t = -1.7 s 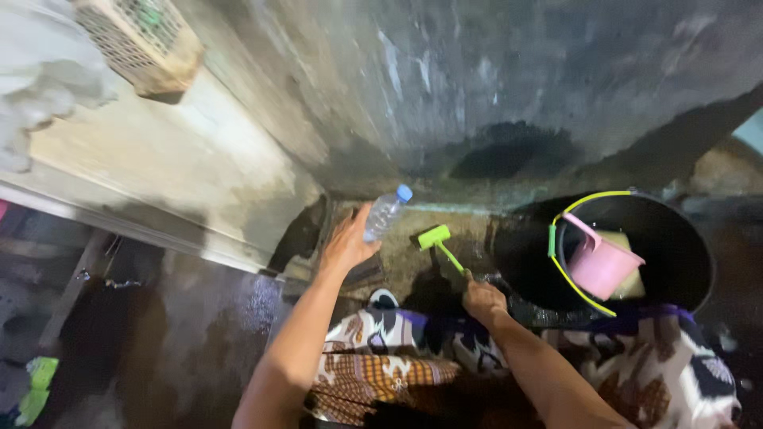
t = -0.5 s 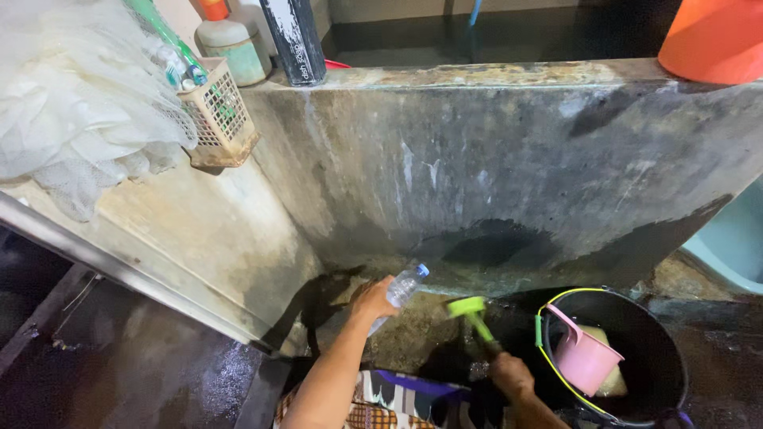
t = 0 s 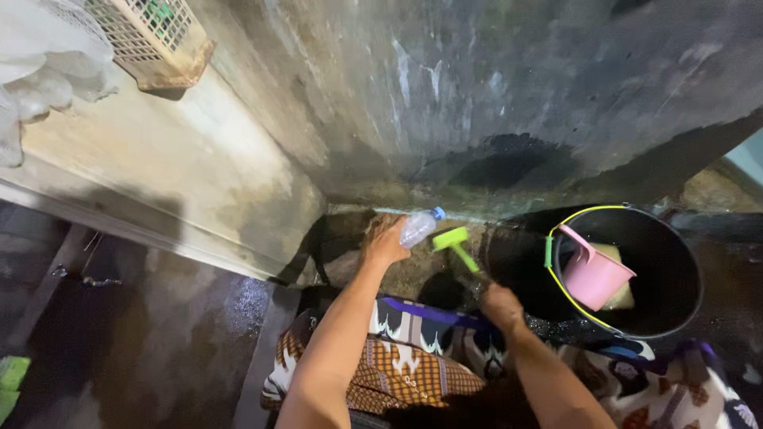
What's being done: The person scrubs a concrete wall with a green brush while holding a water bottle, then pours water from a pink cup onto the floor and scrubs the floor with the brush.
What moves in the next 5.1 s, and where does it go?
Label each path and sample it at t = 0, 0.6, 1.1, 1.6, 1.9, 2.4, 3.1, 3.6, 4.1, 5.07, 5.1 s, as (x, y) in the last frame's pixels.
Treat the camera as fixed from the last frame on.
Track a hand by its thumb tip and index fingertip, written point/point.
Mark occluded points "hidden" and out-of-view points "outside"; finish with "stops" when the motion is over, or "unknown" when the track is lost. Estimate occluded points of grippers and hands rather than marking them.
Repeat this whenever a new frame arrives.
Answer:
clear plastic bottle with blue cap: (416, 229) (421, 231) (424, 235) (414, 228) (406, 226) (362, 206) (371, 218) (414, 220) (437, 213) (391, 218) (388, 219)
green long-handled scrub brush: (459, 249) (475, 250) (434, 266) (431, 255) (421, 247) (388, 226) (435, 241) (433, 249) (514, 254) (501, 250) (511, 249)
left hand: (407, 255)/(405, 215) (403, 250)/(405, 217) (410, 256)/(409, 224) (406, 248)/(397, 223) (403, 247)/(389, 224) (371, 224)/(346, 211) (377, 233)/(360, 225) (414, 237)/(400, 217) (435, 235)/(425, 200) (392, 242)/(377, 207) (388, 244)/(373, 209)
right hand: (486, 288)/(490, 291) (495, 299)/(497, 293) (469, 313)/(474, 314) (458, 303)/(459, 303) (443, 288)/(444, 287) (400, 249)/(407, 244) (464, 281)/(466, 281) (459, 283)/(459, 284) (519, 298)/(523, 282) (515, 293)/(519, 296) (521, 291)/(524, 294)

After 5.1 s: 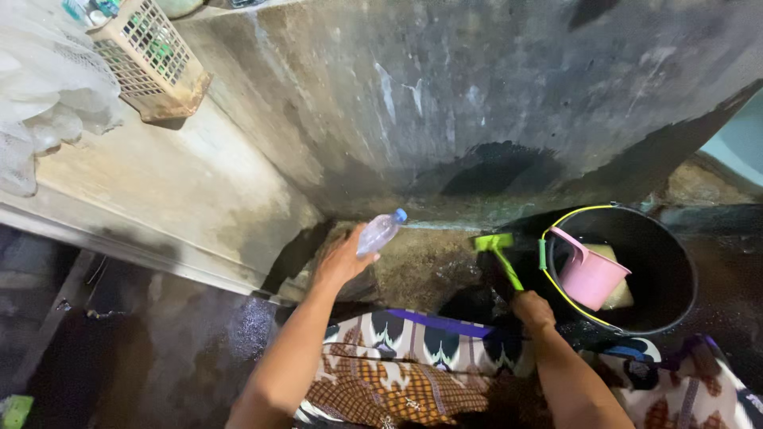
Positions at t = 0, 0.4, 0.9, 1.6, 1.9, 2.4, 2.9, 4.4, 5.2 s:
clear plastic bottle with blue cap: (377, 234) (367, 237) (375, 233) (381, 239) (389, 222) (391, 219) (375, 235) (374, 241) (383, 236)
green long-handled scrub brush: (501, 256) (451, 276) (449, 280) (465, 253) (452, 262) (432, 274) (491, 247) (491, 263) (448, 284)
left hand: (377, 258)/(361, 224) (369, 258)/(351, 229) (375, 255)/(357, 232) (373, 262)/(361, 238) (385, 251)/(371, 214) (399, 244)/(375, 211) (379, 259)/(354, 216) (379, 265)/(358, 222) (388, 262)/(367, 215)
right hand: (514, 298)/(517, 301) (480, 315)/(489, 310) (473, 323)/(480, 317) (477, 297)/(481, 290) (478, 294)/(482, 301) (453, 301)/(459, 313) (502, 281)/(506, 273) (498, 294)/(499, 299) (474, 319)/(475, 317)

